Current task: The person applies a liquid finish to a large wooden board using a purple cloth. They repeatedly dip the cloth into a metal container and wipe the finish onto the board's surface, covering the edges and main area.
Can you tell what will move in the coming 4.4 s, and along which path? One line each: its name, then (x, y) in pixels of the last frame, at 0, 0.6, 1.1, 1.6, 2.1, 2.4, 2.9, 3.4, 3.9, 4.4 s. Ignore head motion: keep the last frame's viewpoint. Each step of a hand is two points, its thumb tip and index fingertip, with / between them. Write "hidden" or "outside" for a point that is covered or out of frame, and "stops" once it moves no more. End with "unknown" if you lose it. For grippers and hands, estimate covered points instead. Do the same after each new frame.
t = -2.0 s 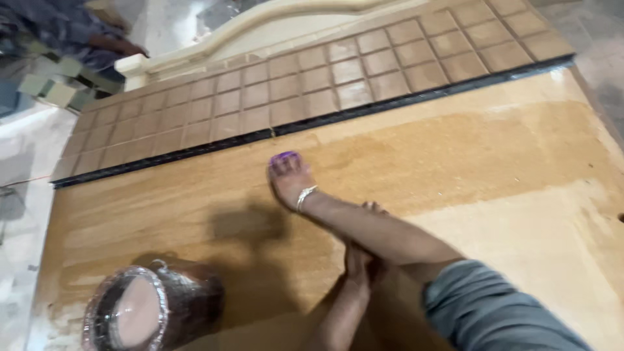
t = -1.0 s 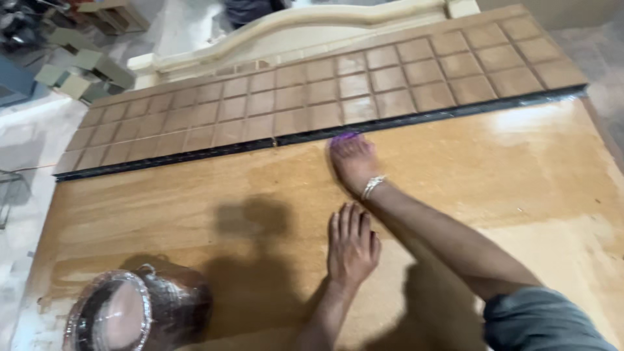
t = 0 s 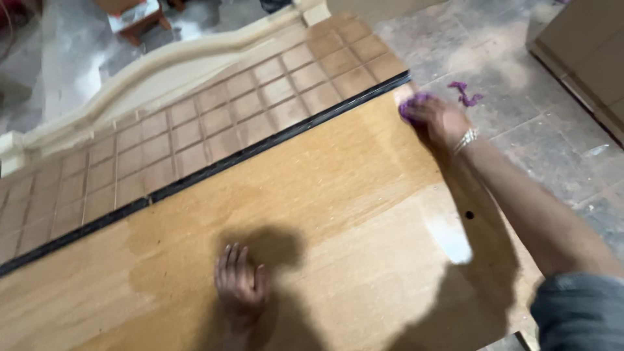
purple cloth: (414, 106) (427, 144) (474, 271) outside (362, 326) (437, 283) outside (418, 250) (411, 221) (405, 196)
left hand: (261, 266)/(244, 249) (263, 265)/(245, 252) (253, 272)/(239, 258) outside outside outside outside (193, 348)/(183, 333) outside/(152, 334) outside/(168, 338)
right hand: (425, 115)/(407, 109) (442, 153)/(418, 141) (486, 306)/(460, 275) outside (366, 343)/(351, 321) (418, 297)/(416, 278) outside (400, 263)/(400, 245) outside (395, 213)/(391, 195)

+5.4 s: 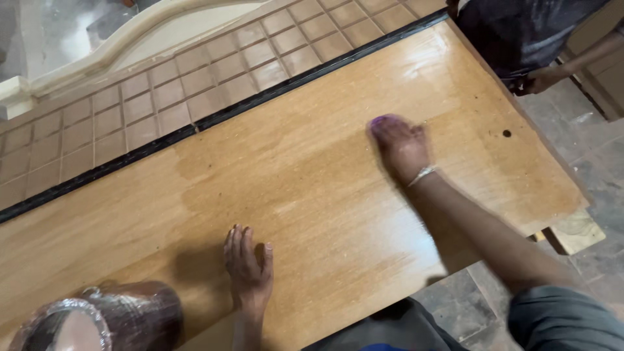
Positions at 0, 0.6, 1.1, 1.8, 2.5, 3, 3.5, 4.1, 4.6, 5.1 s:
purple cloth: (384, 126) (258, 205) (172, 142) (323, 240) (247, 326) outside outside outside outside outside
brown metal can of finish: (105, 322) (105, 322) (105, 322) (105, 322) (163, 284) (180, 299) outside outside (3, 299) (9, 298)
left hand: (267, 245)/(249, 230) (240, 257)/(215, 246) (223, 278)/(205, 263) (242, 330)/(234, 299) (109, 288)/(110, 258) (131, 309)/(128, 271) outside outside outside outside
right hand: (380, 139)/(378, 130) (263, 228)/(247, 218) (181, 163)/(164, 155) (336, 237)/(324, 219) (261, 319)/(248, 300) outside outside outside outside outside

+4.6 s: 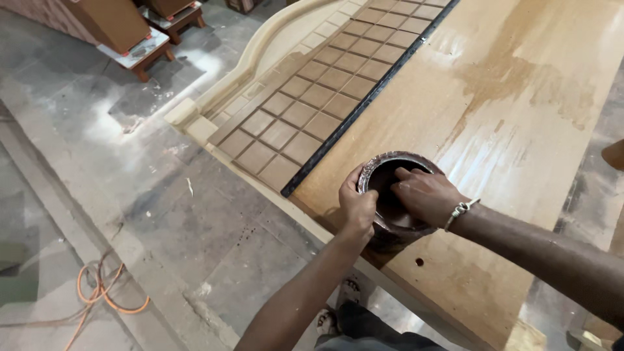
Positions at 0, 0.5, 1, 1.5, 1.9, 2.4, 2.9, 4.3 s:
purple cloth: (456, 206) (406, 188) (448, 218) (509, 273) (592, 307) (570, 285) (530, 280) (561, 333)
brown metal can of finish: (400, 200) (399, 201) (395, 189) (475, 120) stops
left hand: (375, 192)/(368, 162) (370, 188)/(369, 158) (367, 171)/(363, 153) (474, 298)/(499, 266) (554, 291)/(586, 271) (540, 277)/(570, 259) (536, 268)/(565, 253) (536, 273)/(563, 253)
right hand: (406, 200)/(399, 194) (420, 182)/(396, 172) (467, 227)/(461, 209) (528, 283)/(532, 259) (589, 312)/(604, 305) (560, 290)/(580, 282) (523, 281)/(539, 275) (575, 346)/(575, 331)

